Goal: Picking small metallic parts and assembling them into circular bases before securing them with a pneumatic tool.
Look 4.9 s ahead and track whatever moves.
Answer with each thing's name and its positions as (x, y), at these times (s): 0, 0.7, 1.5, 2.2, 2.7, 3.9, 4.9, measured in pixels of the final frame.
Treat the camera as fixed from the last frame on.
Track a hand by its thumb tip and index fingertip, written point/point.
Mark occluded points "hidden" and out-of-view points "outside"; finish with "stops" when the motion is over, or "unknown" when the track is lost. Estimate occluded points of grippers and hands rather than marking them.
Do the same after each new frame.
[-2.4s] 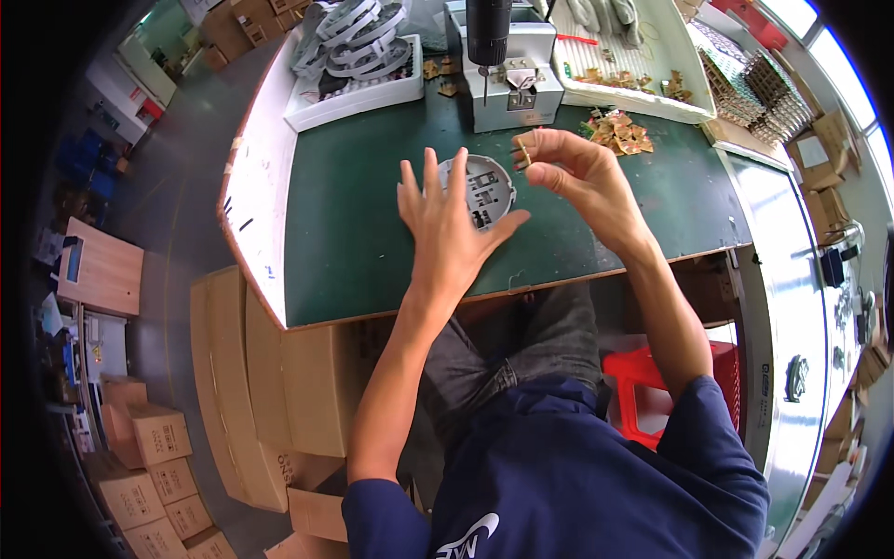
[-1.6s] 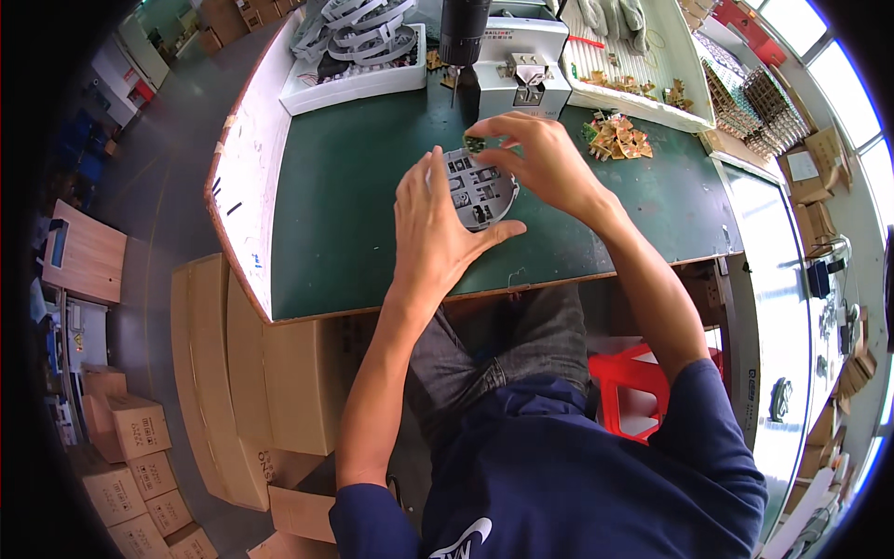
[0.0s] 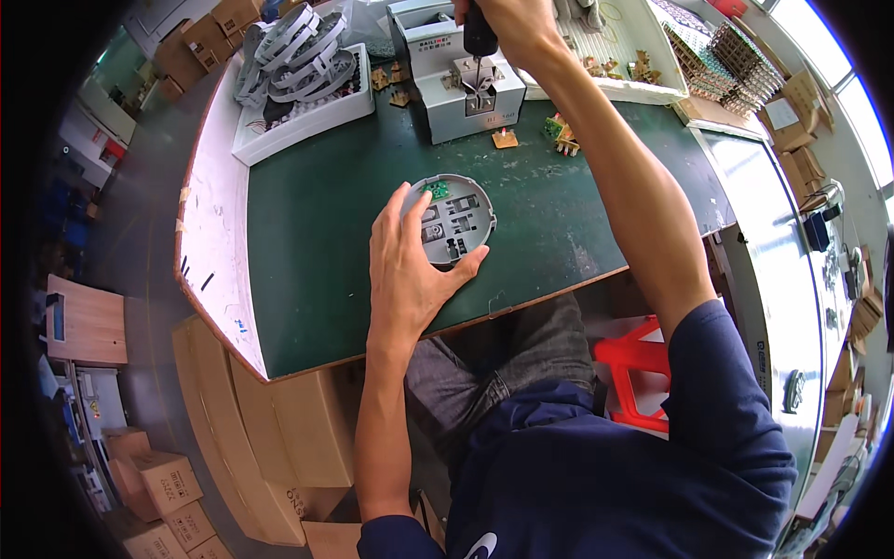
round gray plastic base: (450, 219) (442, 223) (434, 223) (537, 198) (776, 278) (802, 310) (802, 310)
small green and tan circuit board: (437, 190) (437, 190) (437, 190) (539, 163) hidden hidden hidden
black hanging power screwdriver: (481, 25) (438, 84) (422, 89) outside stops
round gray plastic base: hidden hidden hidden hidden hidden (320, 213) (404, 249)
stack of round gray plastic bases: hidden hidden hidden hidden (298, 40) (298, 189) (297, 212)
left hand: (479, 251)/(425, 195) (478, 247)/(423, 192) (482, 247)/(422, 192) (454, 211)/(401, 123) (345, 39)/(301, 17) (326, 208)/(271, 154) (407, 307)/(357, 201)
right hand: outside (377, 57)/(382, 25) (361, 87)/(391, 78) (549, 182)/(538, 138) (789, 259)/(795, 246) (573, 171)/(573, 157) (567, 190)/(560, 162)

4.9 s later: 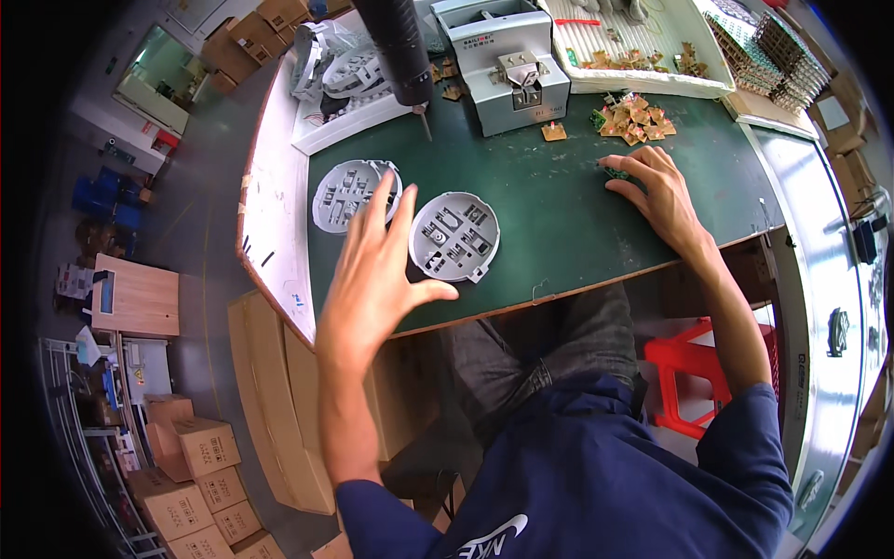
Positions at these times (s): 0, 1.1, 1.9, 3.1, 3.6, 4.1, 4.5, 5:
round gray plastic base: (454, 236) (426, 231) (491, 218) (480, 223) (480, 223) (488, 223) stops
small green and tan circuit board: (613, 172) (585, 182) (568, 204) (541, 232) (536, 238) (491, 188) (461, 203) (463, 202)
left hand: (456, 291)/(410, 190) (352, 224)/(434, 177) (521, 238)/(484, 187) (534, 245)/(526, 222) (524, 245)/(522, 229) (524, 262)/(446, 183) (523, 253)/(453, 188) (522, 253)/(463, 195)
right hand: (616, 184)/(608, 156) (593, 192)/(589, 168) (570, 215)/(556, 182) (562, 240)/(536, 203) (554, 248)/(533, 211) (514, 191)/(505, 160) (484, 200)/(472, 179) (492, 197)/(480, 175)

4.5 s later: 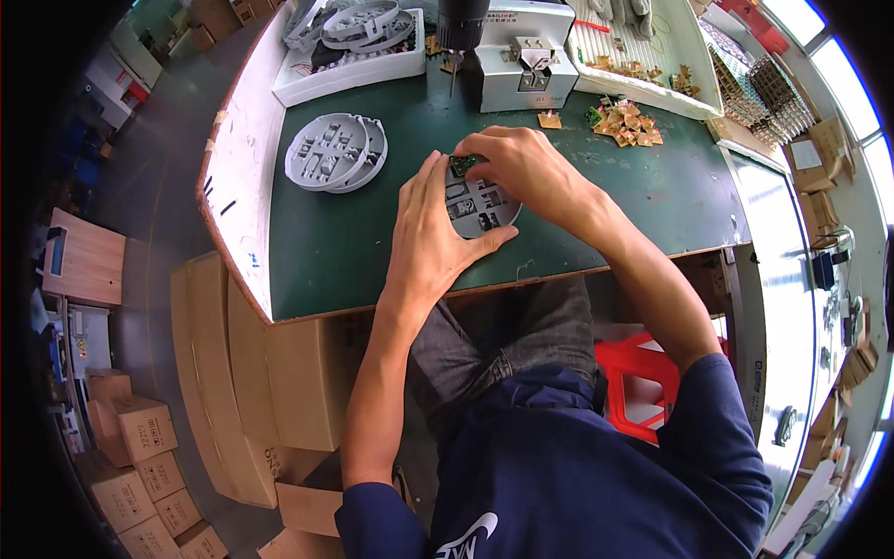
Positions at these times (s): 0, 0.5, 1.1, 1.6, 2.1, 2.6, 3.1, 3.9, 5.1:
black hanging power screwdriver: (461, 22) (461, 22) (461, 22) (576, 22) (518, 20) (495, 20) stops
round gray plastic base: (478, 196) (476, 194) (480, 192) (478, 195) (471, 213) stops
small green and tan circuit board: (464, 166) (468, 165) (478, 163) (478, 163) (478, 163) (474, 187) (476, 186) (508, 210) (527, 212)
left hand: (507, 233)/(443, 157) (506, 233)/(451, 166) (509, 230)/(452, 167) (504, 231)/(453, 168) (488, 256)/(432, 152) (490, 268)/(439, 150) (494, 228)/(451, 163) (507, 227)/(488, 204) (505, 227)/(496, 214)
right hand: (472, 175)/(463, 152) (482, 173)/(473, 149) outside outside (543, 13)/outside (507, 185)/(468, 184) (508, 199)/(484, 167) (517, 222)/(501, 180) (527, 231)/(516, 184)

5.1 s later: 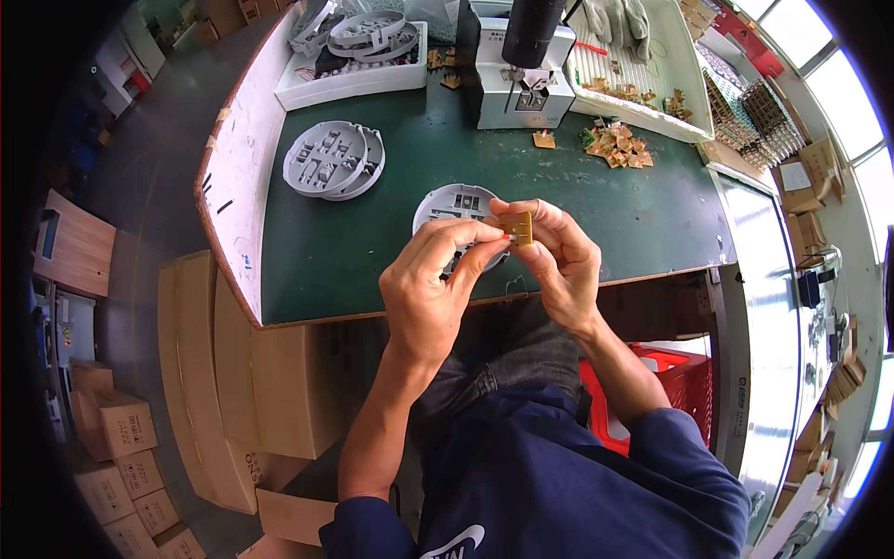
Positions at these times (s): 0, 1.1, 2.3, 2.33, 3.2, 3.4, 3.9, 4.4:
small green and tan circuit board: (521, 229) (506, 232) (497, 208) (502, 196) (468, 197) (469, 199) (466, 198) (472, 193)
left hand: (497, 242)/(490, 230) (493, 244)/(482, 231) (488, 248)/(454, 197) (485, 247)/(441, 191) (503, 262)/(451, 197) stops
right hand: (519, 248)/(510, 201) (502, 253)/(494, 206) (497, 223)/(487, 188) (501, 213)/(492, 181) (480, 210)/(474, 180) (494, 214)/(490, 181) (486, 209)/(483, 195) outside

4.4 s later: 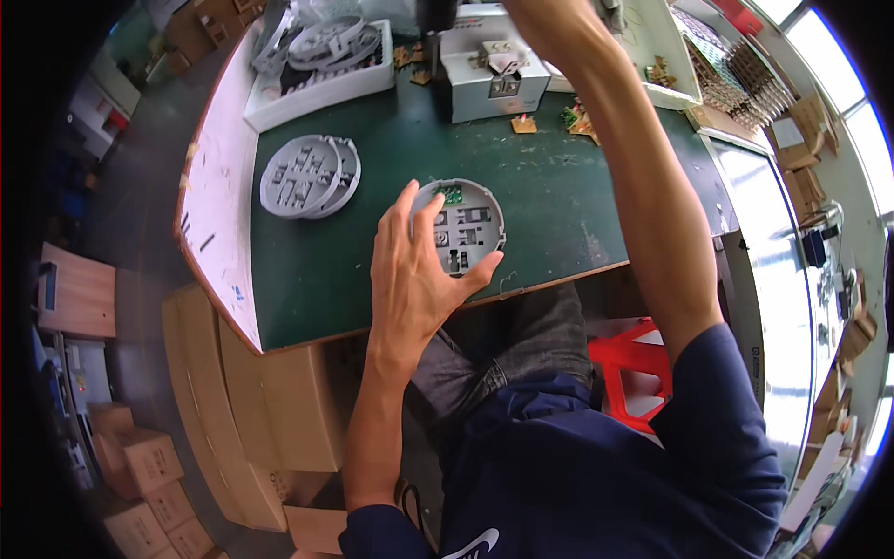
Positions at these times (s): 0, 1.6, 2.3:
black hanging power screwdriver: (436, 14) (459, 83) (443, 84)
right hand: outside (396, 59)/(394, 40) (378, 86)/(402, 83)

